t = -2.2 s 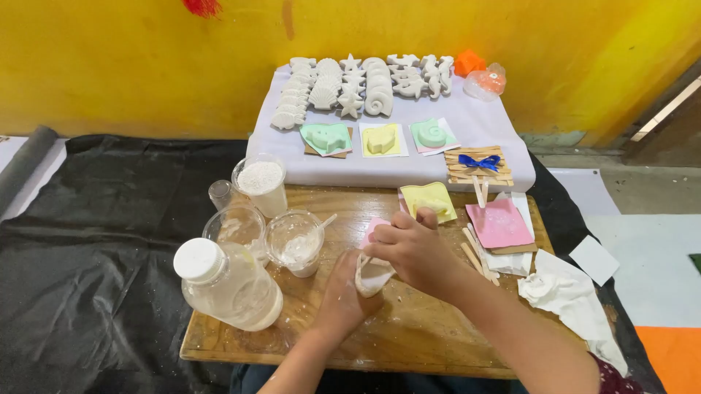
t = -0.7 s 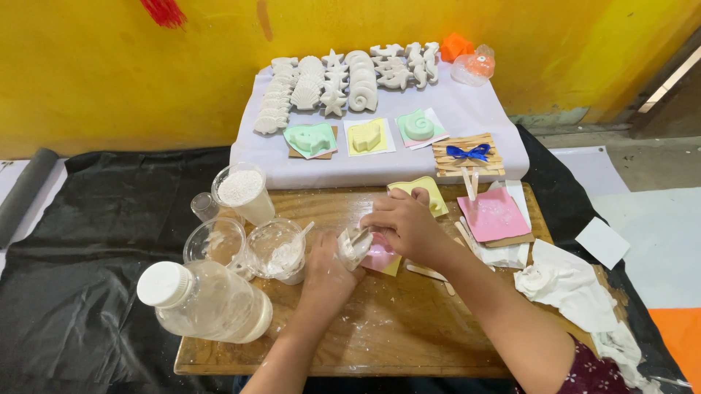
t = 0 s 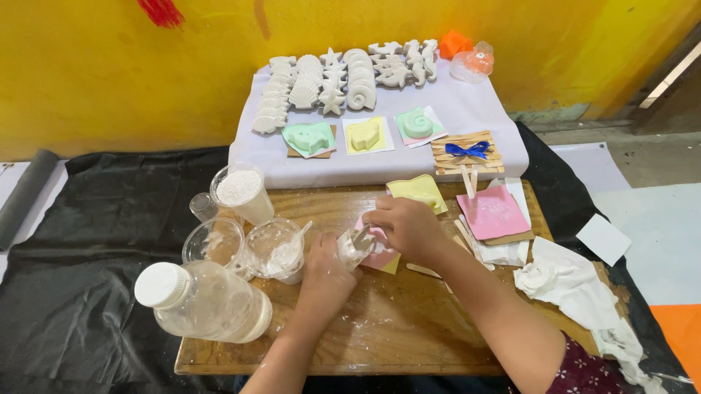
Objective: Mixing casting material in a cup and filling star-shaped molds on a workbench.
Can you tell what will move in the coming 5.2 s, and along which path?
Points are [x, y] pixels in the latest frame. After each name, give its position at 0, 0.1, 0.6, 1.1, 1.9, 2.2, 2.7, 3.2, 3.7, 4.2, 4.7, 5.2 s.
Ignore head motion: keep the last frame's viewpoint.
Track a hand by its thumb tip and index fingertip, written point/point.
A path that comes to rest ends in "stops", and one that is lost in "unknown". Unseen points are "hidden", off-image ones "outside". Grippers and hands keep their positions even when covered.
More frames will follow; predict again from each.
small plaster mixing cup: [353, 248] [353, 249] [354, 248] [356, 246] [358, 248] [357, 247] [359, 247] [359, 247] [360, 247] [359, 247] [363, 244] [365, 241]
metal stirring utensil: [361, 235] [363, 237] [366, 241] [369, 239] [365, 231] [371, 242] [372, 236] [370, 234] [369, 232] [370, 232] [379, 232] [383, 231]
left hand: [351, 272]/[338, 248] [354, 273]/[340, 247] [354, 273]/[339, 247] [358, 272]/[344, 248] [364, 275]/[348, 251] [359, 275]/[344, 250] [361, 276]/[345, 251] [364, 275]/[343, 253] [362, 279]/[345, 252] [362, 277]/[344, 249] [362, 273]/[351, 243] [372, 272]/[360, 240]
right hand: [370, 228]/[371, 228] [373, 227]/[375, 232] [376, 231]/[374, 238] [378, 227]/[376, 235] [375, 219]/[370, 228] [376, 230]/[372, 237] [379, 228]/[376, 235] [378, 223]/[375, 230] [374, 224]/[371, 230] [375, 223]/[372, 231] [389, 221]/[388, 230] [390, 221]/[391, 228]

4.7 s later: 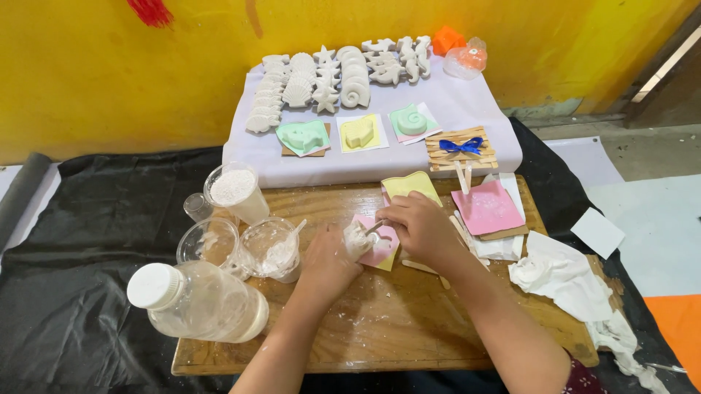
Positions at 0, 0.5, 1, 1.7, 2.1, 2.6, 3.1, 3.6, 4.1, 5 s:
small plaster mixing cup: [357, 240] [359, 237] [350, 245] [324, 307] [314, 308] [318, 299] [334, 275] [348, 260] [354, 240] [362, 236]
metal stirring utensil: [373, 228] [378, 227] [369, 234] [343, 285] [335, 283] [338, 275] [357, 255] [351, 263] [363, 235] [375, 225]
left hand: [357, 269]/[345, 239] [366, 267]/[355, 236] [360, 272]/[343, 246] [349, 319]/[326, 288] [338, 318]/[311, 290] [339, 312]/[322, 286] [354, 295]/[333, 261] [356, 281]/[345, 248] [358, 267]/[339, 233] [339, 252]/[342, 237]
right hand: [383, 217]/[382, 225] [384, 217]/[385, 224] [385, 222]/[382, 225] [399, 244]/[402, 227] [386, 243]/[395, 224] [384, 247]/[396, 226] [379, 238]/[374, 206] [377, 250]/[364, 253] [374, 227]/[375, 232] [384, 217]/[379, 221]

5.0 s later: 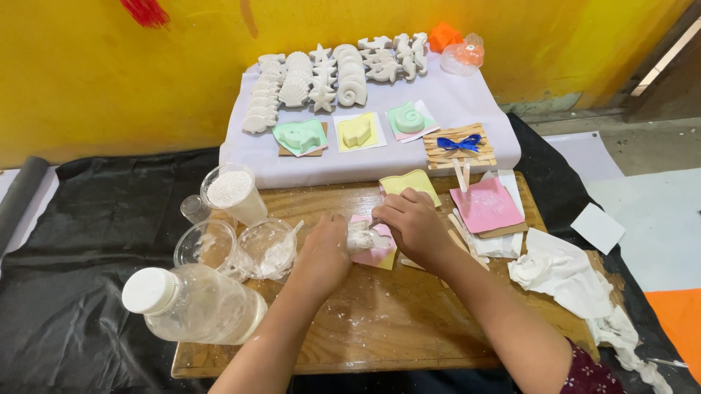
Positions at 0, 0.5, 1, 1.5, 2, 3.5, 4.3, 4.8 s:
small plaster mixing cup: [359, 235] [361, 234] [362, 235] [349, 251] [327, 288] [337, 274] [329, 309] [326, 313]
metal stirring utensil: [372, 224] [375, 224] [379, 226] [362, 242] [335, 256] [351, 249] [350, 282] [347, 287]
pink mold with yellow corner: [377, 243] [377, 243] [377, 243] [377, 243] [377, 243] [372, 241] [347, 230] [331, 211]
left hand: [336, 251]/[340, 236] [342, 248]/[342, 234] [344, 253]/[343, 235] [367, 267]/[353, 241] [353, 300]/[332, 282] [362, 287]/[329, 266] [349, 318]/[332, 286] [343, 319]/[329, 290]
right hand: [382, 216]/[376, 220] [383, 214]/[379, 217] [389, 219]/[387, 223] [381, 228]/[377, 234] [392, 245]/[399, 218] [393, 240]/[388, 222] [370, 237]/[380, 215] [353, 211]/[359, 198]

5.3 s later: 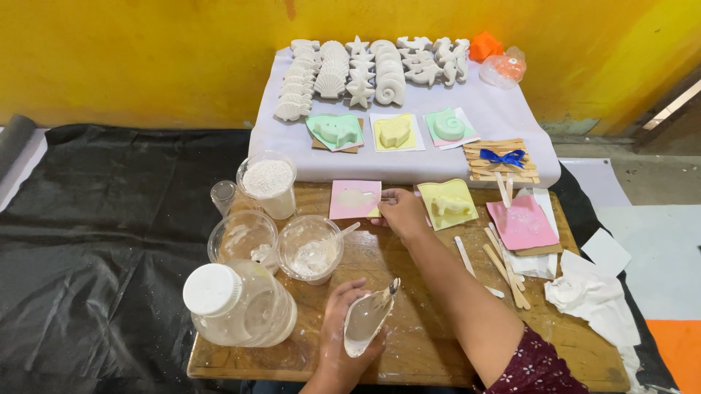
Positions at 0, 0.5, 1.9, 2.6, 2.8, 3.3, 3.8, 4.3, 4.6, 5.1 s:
small plaster mixing cup: [367, 321] [368, 320] [385, 303] [369, 308] [368, 306] [367, 303] stops
metal stirring utensil: [387, 297] [383, 296] [401, 308] [381, 292] stops
clear plastic spoon: [340, 235] [340, 235] [340, 235] [319, 245] [321, 244] [325, 240] [329, 237] [337, 232] [347, 231] [398, 277]
left hand: [383, 330]/[372, 297] [385, 331]/[368, 291] [394, 320]/[382, 287] [371, 311]/[359, 288] [374, 309]/[356, 293] [370, 306]/[352, 290] [378, 305]/[354, 285] [381, 304]/[354, 281] [384, 312]/[354, 285] [387, 323]/[352, 291]
right hand: [379, 202]/[378, 197] [402, 211]/[396, 202] [447, 301]/[417, 304] [358, 227]/[344, 242] [317, 220]/[325, 234] [330, 226]/[341, 240] [353, 206]/[367, 221] [364, 209]/[384, 231] [384, 207]/[407, 228] [427, 259]/[432, 269]

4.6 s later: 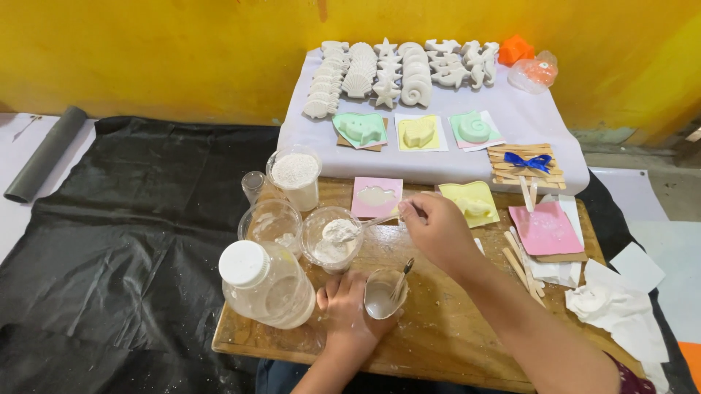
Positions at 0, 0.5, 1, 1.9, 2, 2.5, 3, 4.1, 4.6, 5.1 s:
clear plastic spoon: [368, 224] [416, 269] [420, 264] [353, 233] [355, 232] [362, 222] [371, 224] [343, 224] [348, 232] [362, 225]
right hand: [405, 204]/[427, 224] [445, 255]/[450, 265] [435, 253]/[442, 265] [370, 209]/[386, 230] [375, 206]/[393, 223] [391, 196]/[410, 216] [407, 199]/[408, 220] [373, 207]/[361, 221] [371, 202]/[384, 222] [391, 198]/[408, 218]

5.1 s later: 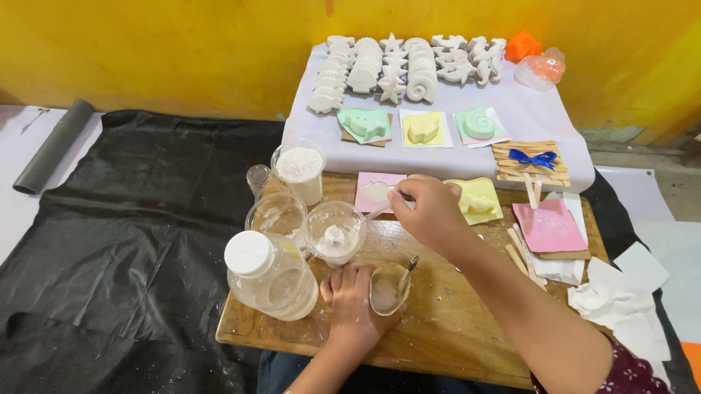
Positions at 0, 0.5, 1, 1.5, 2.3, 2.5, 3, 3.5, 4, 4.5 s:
metal stirring utensil: [406, 274] [406, 274] [406, 274] [406, 274] [413, 291] [416, 286] stops
clear plastic spoon: [366, 219] [413, 255] [415, 278] [356, 229] stops
clear cup partly filled with powder: [335, 232] [335, 232] [335, 232] [335, 232] [335, 232] [335, 232] [335, 232] [335, 232] [325, 233] [303, 213]
nearly empty clear plastic cup: [278, 221] [278, 221] [278, 221] [278, 221] [278, 221] [278, 221] [272, 219] [259, 205] [251, 205] [251, 205]
left hand: [399, 297]/[377, 273] [401, 305]/[373, 269] [402, 311]/[373, 275] [399, 315]/[381, 273] [376, 349]/[327, 346] [221, 337]/[199, 308] [271, 261]/[254, 232] [257, 248]/[224, 204] [314, 306]/[232, 265] [311, 307]/[236, 269]
right hand: [395, 192]/[412, 212] [447, 227]/[469, 253] [427, 287]/[443, 279] [376, 218]/[381, 194] [432, 292]/[422, 285] [423, 281]/[431, 250] [455, 280]/[455, 262] [456, 277]/[457, 252] [337, 265]/[325, 204] [310, 255]/[308, 181]

